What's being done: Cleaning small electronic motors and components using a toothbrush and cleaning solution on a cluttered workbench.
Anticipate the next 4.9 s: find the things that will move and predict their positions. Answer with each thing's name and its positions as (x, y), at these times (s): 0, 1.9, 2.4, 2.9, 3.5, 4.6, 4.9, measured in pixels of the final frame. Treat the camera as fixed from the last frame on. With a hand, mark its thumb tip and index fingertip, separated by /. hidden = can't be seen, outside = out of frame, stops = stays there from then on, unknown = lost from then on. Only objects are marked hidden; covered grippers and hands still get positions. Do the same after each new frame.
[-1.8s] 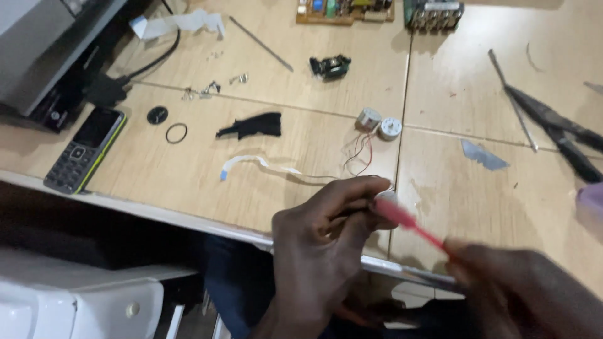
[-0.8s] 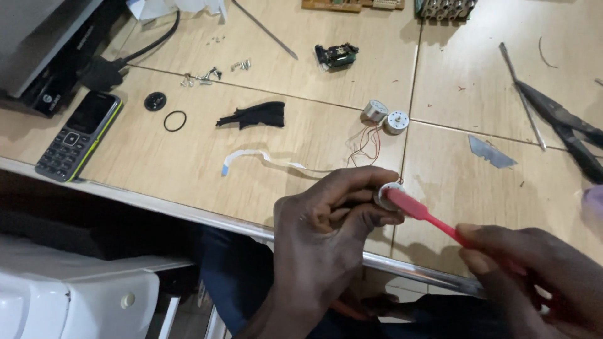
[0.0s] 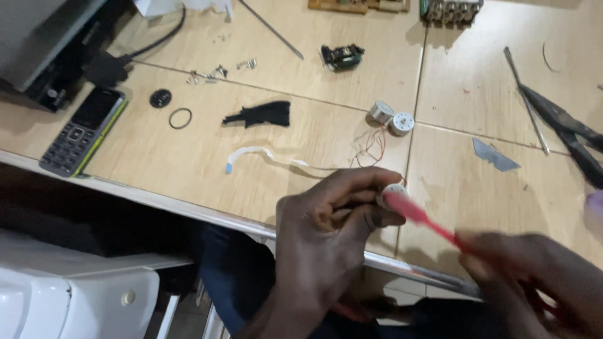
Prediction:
red toothbrush: (433, 226) (429, 222) (478, 235) (425, 206) (486, 255) (498, 235) (468, 216)
left hand: (390, 203)/(397, 181) (369, 207)/(396, 180) (381, 202)/(393, 180) (380, 202)/(391, 179) (385, 200)/(389, 176) (396, 201)/(397, 180) (412, 199)/(400, 186)
right hand: (465, 252)/(457, 234) (467, 253)/(456, 232) (507, 269)/(498, 247) (460, 260)/(455, 238) (529, 302)/(507, 268) (527, 276)/(520, 252) (497, 248)/(492, 227)

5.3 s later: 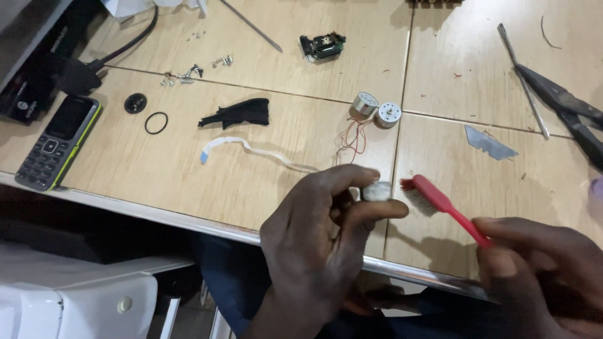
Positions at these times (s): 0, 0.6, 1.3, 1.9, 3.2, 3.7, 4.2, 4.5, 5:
red toothbrush: (458, 217) (515, 227) (407, 209) (454, 171) (476, 182) (425, 179) (409, 190) (408, 207) (419, 200)
small round silver motor: (376, 191) (364, 190) (356, 191) (349, 192) (355, 181) (357, 191) (356, 178) (351, 192) (357, 193)
left hand: (385, 193)/(374, 185) (355, 193)/(369, 169) (342, 188)/(363, 174) (343, 189)/(356, 173) (372, 193)/(364, 159) (367, 195)/(360, 172) (357, 194)/(359, 166) (350, 199)/(354, 171) (354, 199)/(360, 174)
right hand: (492, 248)/(483, 228) (562, 242)/(525, 212) (471, 219)/(449, 191) (482, 201)/(473, 191) (521, 191)/(498, 181) (465, 199)/(440, 183) (460, 185)/(440, 177) (453, 201)/(431, 189) (463, 200)/(440, 190)

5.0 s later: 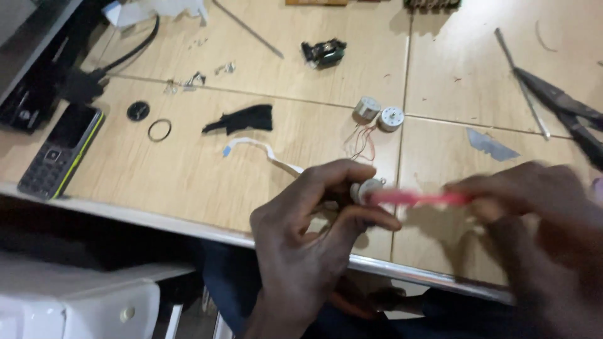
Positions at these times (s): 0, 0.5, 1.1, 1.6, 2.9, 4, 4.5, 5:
red toothbrush: (428, 199) (434, 203) (496, 180) (484, 182) (408, 179) (529, 223) outside outside
small round silver motor: (367, 192) (369, 191) (366, 184) (359, 179) (347, 176) (363, 181) (361, 190) (368, 198)
clear bottle of purple cleaning solution: (597, 189) (597, 189) (597, 189) (597, 189) (597, 189) (597, 189) (597, 189) outside
left hand: (365, 198)/(370, 173) (383, 193)/(375, 168) (382, 190)/(370, 166) (377, 182)/(381, 165) (361, 188)/(344, 149) (383, 196)/(355, 150) (383, 203)/(356, 159) (381, 216)/(373, 179)
right hand: (472, 198)/(448, 189) (491, 198)/(465, 187) (551, 192)/(520, 178) (534, 191)/(505, 182) (456, 192)/(438, 177) (579, 238)/(540, 217) unknown

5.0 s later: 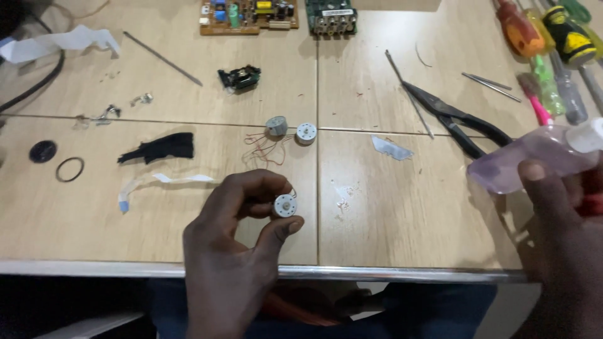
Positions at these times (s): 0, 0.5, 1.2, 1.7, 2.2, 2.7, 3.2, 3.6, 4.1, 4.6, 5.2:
red toothbrush: (592, 204) (553, 183) (491, 148) (451, 168) (475, 161) (574, 196) (555, 242) (346, 222) (327, 221) (335, 233) (364, 230)
small round silver motor: (285, 205) (284, 203) (288, 201) (288, 201) (288, 201) (288, 201) (288, 201) (288, 201) (272, 214) stops
clear bottle of purple cleaning solution: (537, 158) (471, 174) (373, 197) (363, 194) (361, 193) (420, 179) (482, 206) stops
left hand: (294, 219)/(281, 187) (310, 222)/(288, 190) (373, 214)/(370, 178) (380, 201)/(380, 177) (395, 201)/(388, 178) (480, 197)/(456, 177) (447, 229)/(421, 188) (297, 232)/(265, 196) (269, 231)/(253, 192) stops

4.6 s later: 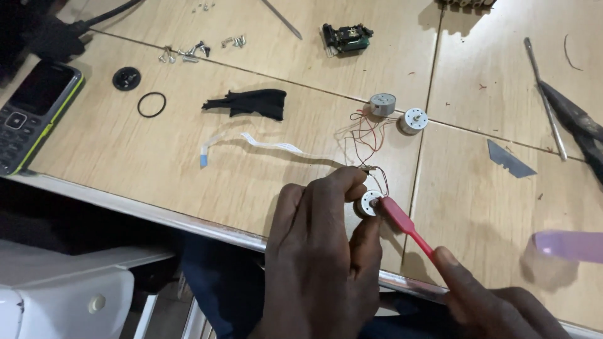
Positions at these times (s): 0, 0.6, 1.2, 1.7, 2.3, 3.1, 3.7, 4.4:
red toothbrush: (418, 239) (429, 238) (413, 231) (420, 228) (423, 219) (427, 230) (426, 224) (425, 231)
small round silver motor: (370, 203) (373, 204) (370, 207) (377, 210) (382, 203) (382, 200) stops
left hand: (367, 218)/(363, 178) (368, 219)/(366, 175) (373, 217)/(363, 176) (378, 220)/(377, 194) (385, 210)/(373, 194) (379, 212)/(370, 191) (382, 206)/(371, 192) (374, 201)/(371, 191)
right hand: (454, 288)/(437, 245) (474, 309)/(453, 245) (460, 305)/(439, 247) (462, 313)/(449, 236) (466, 290)/(443, 232) (467, 289)/(444, 236) (479, 274)/(457, 239) (493, 298)/(461, 239)

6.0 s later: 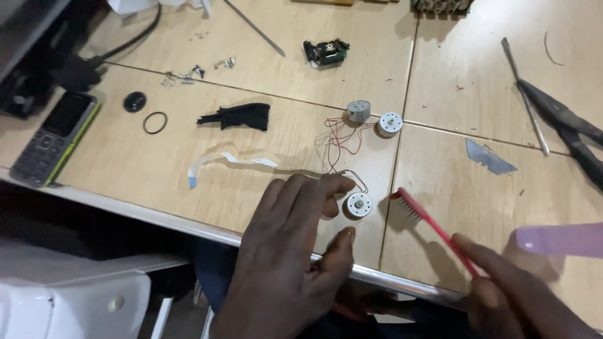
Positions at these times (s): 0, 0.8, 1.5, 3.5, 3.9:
red toothbrush: (436, 228) (397, 231) (415, 223) (440, 210) (435, 215)
small round silver motor: (357, 205) (363, 204) (365, 199) (387, 201) (371, 197)
left hand: (346, 235)/(354, 183) (365, 213)/(351, 202) (361, 213)/(359, 181) (430, 273)/(398, 195) (357, 213)/(385, 174)
right hand: (489, 316)/(461, 256) (427, 319)/(411, 253) (452, 275)/(431, 232) (475, 256)/(455, 226) (471, 263)/(452, 232)

